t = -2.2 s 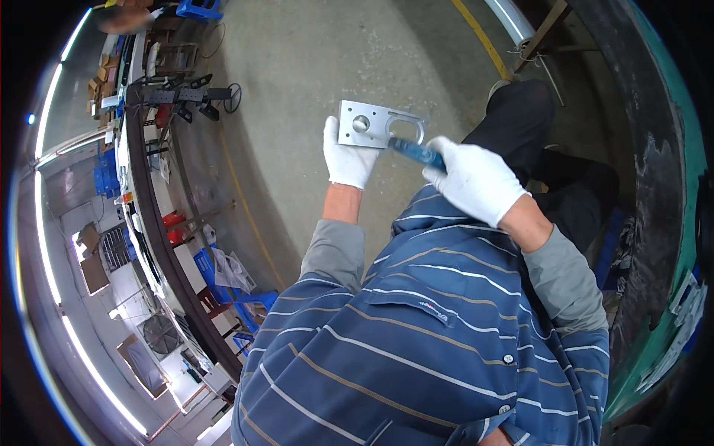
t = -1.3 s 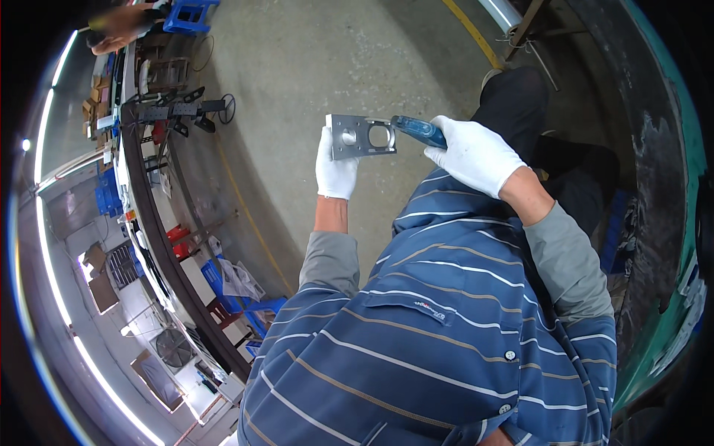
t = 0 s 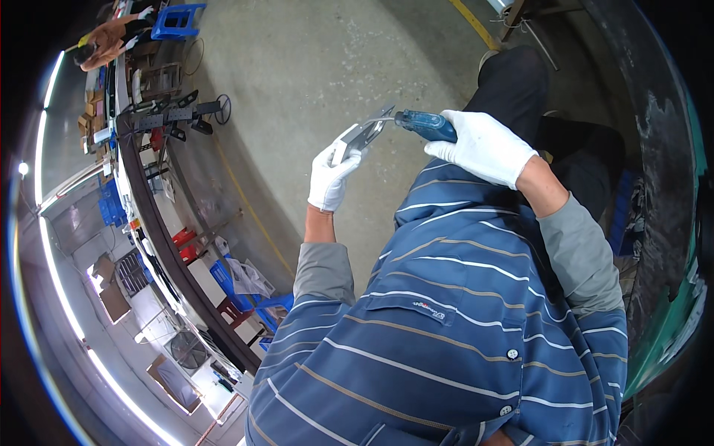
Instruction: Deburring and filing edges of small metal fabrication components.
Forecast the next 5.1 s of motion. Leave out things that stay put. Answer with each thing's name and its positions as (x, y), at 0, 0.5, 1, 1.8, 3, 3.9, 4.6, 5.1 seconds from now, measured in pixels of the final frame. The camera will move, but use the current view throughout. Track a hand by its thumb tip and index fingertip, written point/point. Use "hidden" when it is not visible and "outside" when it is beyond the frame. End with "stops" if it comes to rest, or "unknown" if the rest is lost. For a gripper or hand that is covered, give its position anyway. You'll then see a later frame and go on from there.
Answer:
machined aluminum plate with holes: (364, 135) (365, 136) (361, 153) (374, 133) (386, 130) stops
blue air blow gun: (427, 126) (428, 129) (431, 133) (432, 147) (430, 155) (435, 145) (448, 124) (447, 123)
left hand: (359, 161)/(356, 136) (359, 157)/(358, 135) (342, 137)/(357, 149) (372, 155)/(381, 149) (384, 159)/(378, 150) (381, 162)/(374, 151) unknown
right hand: (432, 146)/(447, 138) (429, 148)/(446, 143) (433, 151)/(449, 144) (440, 163)/(455, 159) (442, 168)/(455, 158) (448, 160)/(459, 153) (459, 140)/(469, 136) (456, 138)/(468, 135)

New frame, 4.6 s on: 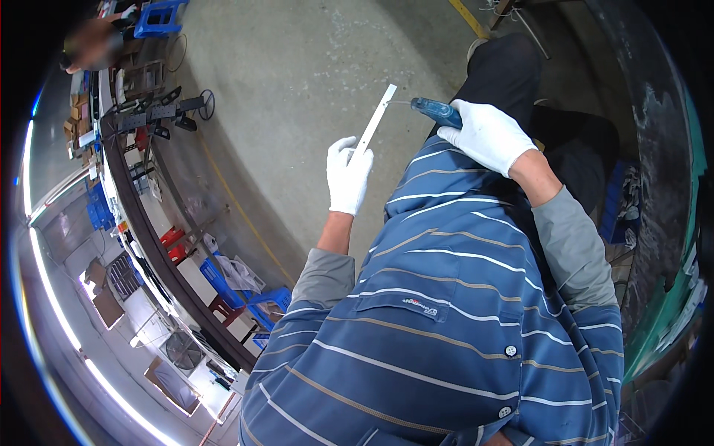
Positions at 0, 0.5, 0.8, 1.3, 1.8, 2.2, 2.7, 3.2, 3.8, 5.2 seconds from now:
machined aluminum plate with holes: (374, 123) (375, 123) (376, 123) (377, 123) (373, 121) (354, 104) (359, 115) (363, 93) (371, 96) (362, 77)
blue air blow gun: (438, 111) (438, 110) (438, 110) (434, 110) (405, 78) (398, 57) (458, 64) (464, 27) (439, 100) (463, 107)
right hand: (450, 127)/(460, 123) (447, 126)/(459, 122) (446, 125)/(458, 122) (446, 125)/(459, 124) (439, 102)/(456, 93) (445, 87)/(464, 73) (467, 96)/(488, 86) (467, 66)/(487, 68) (441, 139)/(461, 128) (464, 137)/(481, 133)

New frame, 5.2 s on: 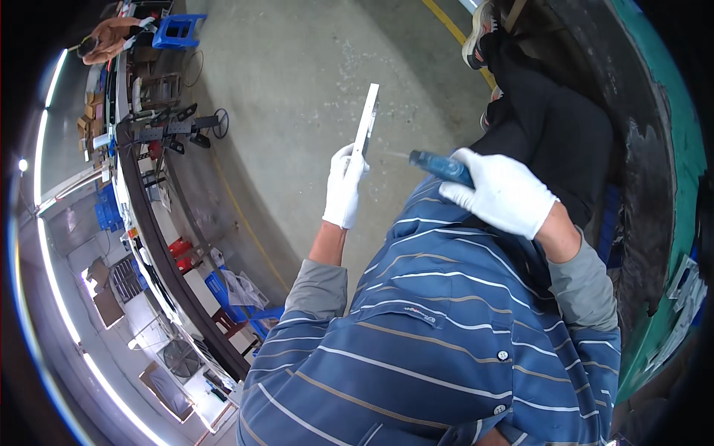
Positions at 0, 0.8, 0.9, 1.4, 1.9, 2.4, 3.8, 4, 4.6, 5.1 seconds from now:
machined aluminum plate with holes: (366, 126) (424, 103) (440, 95) (437, 121) (454, 103) (467, 67) hidden hidden hidden hidden
left hand: (359, 157)/(363, 149) (396, 153)/(387, 132) (393, 149)/(389, 124) (424, 177)/(426, 143) (410, 104)/(435, 119) (417, 72)/(436, 86) (410, 76)/(401, 62) (409, 70)/(400, 58) (478, 21)/(524, 33) (288, 86)/(324, 71)
right hand: (449, 185)/(467, 179) (347, 171)/(338, 124) (342, 152)/(340, 104) (494, 46)/(439, 59) (505, 33)/(466, 43) (475, 107)/(460, 111) unknown

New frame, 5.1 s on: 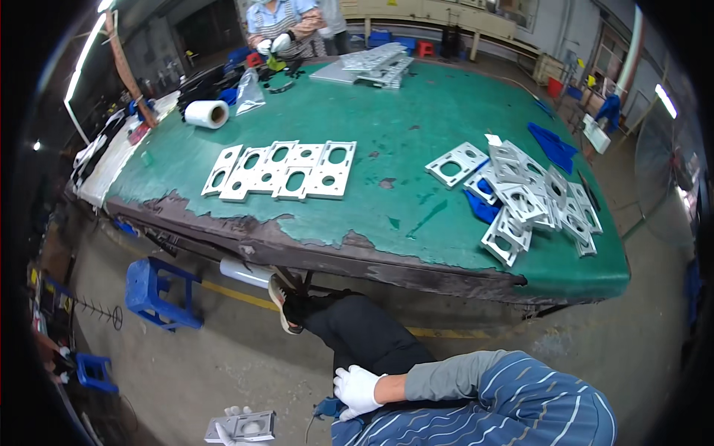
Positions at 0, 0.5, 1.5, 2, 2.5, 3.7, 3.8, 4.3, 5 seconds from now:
blue air blow gun: (329, 408) (325, 411) (326, 445) (324, 444) outside outside stops
machined aluminum plate with holes: (241, 427) outside (268, 440) (272, 440) (279, 441) (279, 442) (279, 442) (282, 442) (292, 444)
left hand: (215, 421)/(229, 401) (239, 442)/(236, 432) (248, 430)/(253, 427) (251, 431)/(257, 427) (253, 436)/(264, 430) (255, 440)/(265, 431) (254, 440)/(265, 431) outside/(263, 429) outside/(272, 421)
right hand: (351, 407)/(346, 391) (341, 424)/(325, 420) outside/(335, 436) (337, 445)/(335, 434) outside/(324, 438) outside/(312, 439) outside/(313, 439) outside/(316, 439) outside/(316, 436)

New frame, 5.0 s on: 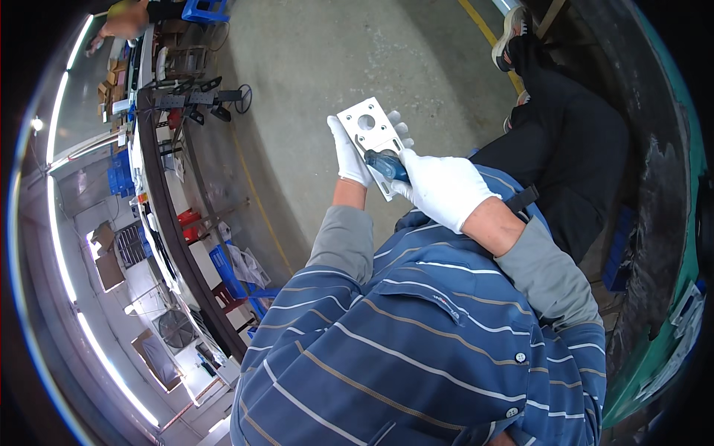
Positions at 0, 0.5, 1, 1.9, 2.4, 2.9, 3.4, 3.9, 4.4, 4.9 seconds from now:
blue air blow gun: (387, 164) (386, 152) (404, 134) (397, 155) (397, 149) (408, 149) (408, 162) (420, 141) (435, 139) (452, 151)
machined aluminum plate with holes: (376, 145) (378, 148) (381, 138) (386, 136) (385, 132) (387, 130) (382, 131) (379, 130) (378, 126) (370, 123)
left hand: (327, 120)/(381, 106) (328, 122)/(380, 108) (363, 118)/(377, 108) (373, 134)/(366, 110) (371, 134)/(360, 109) (366, 129)/(362, 112) (357, 124)/(355, 113) (354, 121)/(353, 111) (351, 116)/(351, 107) (340, 111)/(341, 102)
right hand: (405, 181)/(417, 163) (402, 168)/(415, 154) (417, 157)/(428, 145) (415, 165)/(420, 146) (417, 159)/(422, 138) (428, 156)/(436, 142) (428, 165)/(438, 156) (424, 175)/(432, 163) (441, 169)/(447, 158) (466, 163)/(473, 152)

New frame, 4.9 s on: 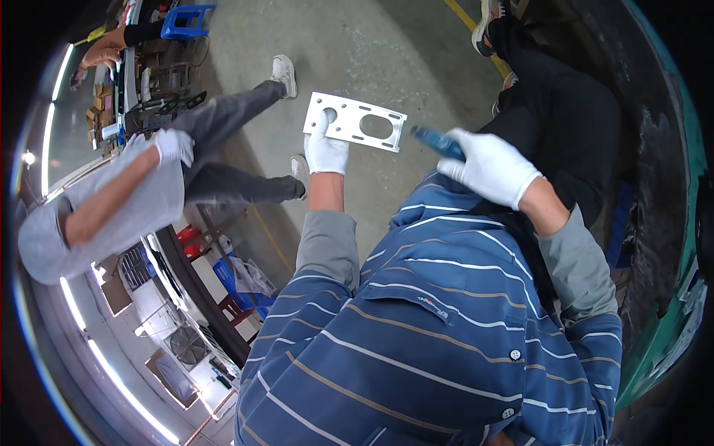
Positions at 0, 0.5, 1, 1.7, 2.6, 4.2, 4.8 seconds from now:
blue air blow gun: (438, 143) (437, 162) (438, 161) (420, 160) (370, 192) (399, 152) (377, 178)
machined aluminum plate with holes: (355, 122) (348, 124) (345, 119) (356, 133) (350, 158) (342, 162) (344, 154)
left hand: (324, 113)/(324, 104) (318, 118)/(318, 110) (313, 113)/(313, 105) (335, 116)/(325, 106) (344, 140)/(345, 105) (315, 128)/(329, 106) (323, 119)/(332, 112)
right hand: (454, 154)/(461, 142) (459, 162)/(467, 153) (455, 162)/(466, 154) (432, 175)/(444, 166) (392, 211)/(394, 187) (413, 177)/(424, 164) (398, 196)/(403, 177)

